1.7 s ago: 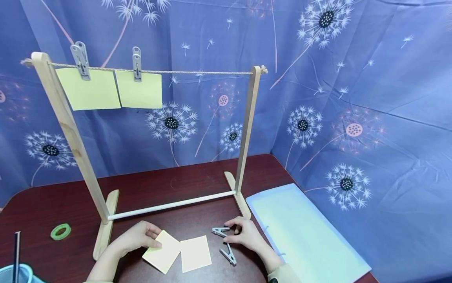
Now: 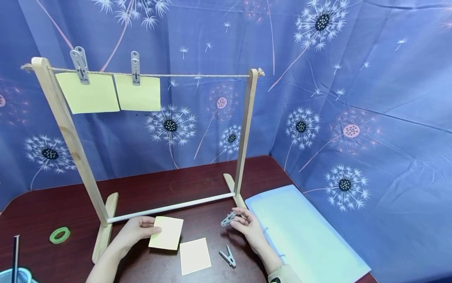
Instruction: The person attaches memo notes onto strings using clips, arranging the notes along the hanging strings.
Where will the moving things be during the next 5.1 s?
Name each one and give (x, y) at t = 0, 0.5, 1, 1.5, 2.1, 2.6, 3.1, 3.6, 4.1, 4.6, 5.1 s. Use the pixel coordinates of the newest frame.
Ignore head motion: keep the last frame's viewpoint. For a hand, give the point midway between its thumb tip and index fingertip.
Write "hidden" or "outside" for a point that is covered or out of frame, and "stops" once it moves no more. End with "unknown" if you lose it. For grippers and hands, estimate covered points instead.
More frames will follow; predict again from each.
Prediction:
yellow memo note: (166, 233) (169, 223) (171, 207) (182, 175) (185, 137) (183, 110) (183, 99) (180, 98) stops
gray plastic clip: (228, 219) (229, 216) (228, 201) (220, 166) (211, 101) (196, 61) (184, 55) (184, 61) (183, 68) (181, 72) (181, 73)
left hand: (164, 228) (165, 218) (166, 203) (175, 170) (178, 130) (175, 103) (173, 91) (170, 90) stops
right hand: (234, 217) (235, 212) (232, 198) (224, 161) (216, 96) (199, 54) (184, 44) (184, 50) (182, 55) (180, 59) (180, 59)

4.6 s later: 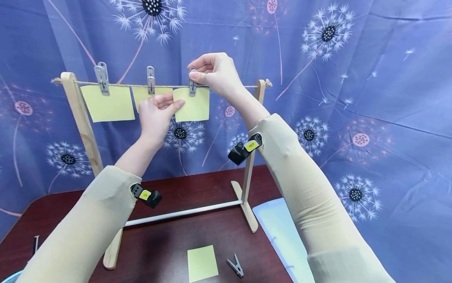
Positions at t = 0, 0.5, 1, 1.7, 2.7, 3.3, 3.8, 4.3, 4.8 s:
left hand: (183, 97) (183, 97) (183, 97) (182, 98) (184, 108) (185, 135) (198, 185) (199, 224) (196, 246)
right hand: (192, 71) (192, 71) (192, 73) (192, 71) (204, 68) (224, 119) (224, 182) (227, 228) (233, 252)

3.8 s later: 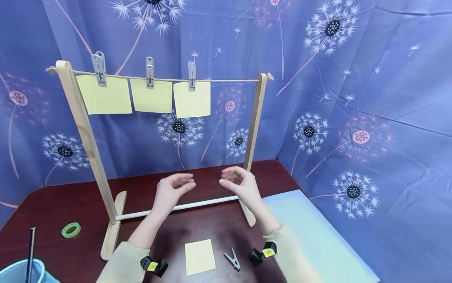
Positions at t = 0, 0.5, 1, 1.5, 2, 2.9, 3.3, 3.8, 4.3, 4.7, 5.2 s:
yellow memo note: (200, 257) (200, 257) (200, 257) (200, 257) (200, 258) (194, 252) (192, 253) (195, 249) (197, 238) (198, 228) (199, 226)
gray plastic clip: (233, 260) (233, 260) (233, 259) (233, 262) (234, 254) (230, 237) (228, 238) (227, 238) (224, 227) (224, 218) (225, 217)
left hand: (196, 180) (197, 218) (194, 240) (191, 246) (190, 248) (189, 242) (190, 242) (189, 240) (189, 233) (189, 229) (190, 228)
right hand: (223, 177) (225, 223) (230, 247) (230, 253) (230, 247) (226, 237) (227, 242) (227, 241) (223, 227) (223, 219) (224, 218)

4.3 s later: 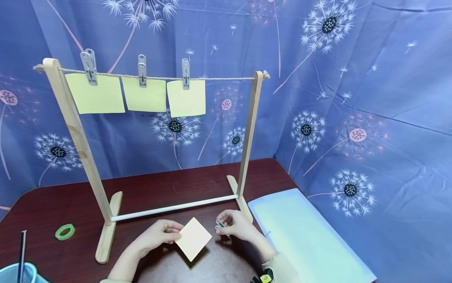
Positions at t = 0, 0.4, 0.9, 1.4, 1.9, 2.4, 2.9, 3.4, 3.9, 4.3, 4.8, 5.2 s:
yellow memo note: (193, 239) (193, 230) (195, 228) (191, 219) (194, 213) (201, 194) (208, 164) (221, 139) (223, 113) (230, 113) (231, 105) (229, 100)
gray plastic clip: (220, 227) (220, 219) (221, 218) (223, 217) (227, 210) (233, 190) (236, 147) (236, 107) (234, 77) (236, 66) (233, 65) (232, 67)
left hand: (186, 233) (185, 229) (187, 228) (185, 221) (188, 215) (194, 197) (202, 167) (213, 141) (215, 117) (221, 115) (222, 107) (219, 102)
right hand: (220, 227) (219, 219) (221, 218) (223, 215) (227, 207) (233, 185) (236, 144) (238, 101) (236, 71) (237, 58) (234, 55) (233, 56)

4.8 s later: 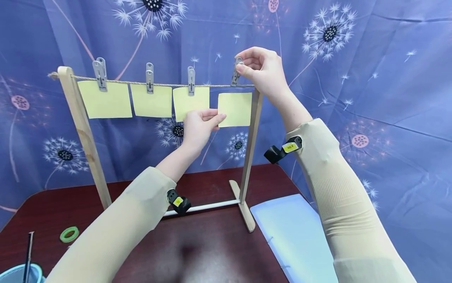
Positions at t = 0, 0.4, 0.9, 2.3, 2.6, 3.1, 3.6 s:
yellow memo note: (234, 110) (233, 105) (231, 105) stops
gray plastic clip: (237, 72) (236, 74) (236, 75) (233, 80) stops
left hand: (225, 112) (223, 107) (221, 108) stops
right hand: (238, 63) (237, 64) (238, 65) (234, 71) (234, 70) (234, 68) (236, 65)

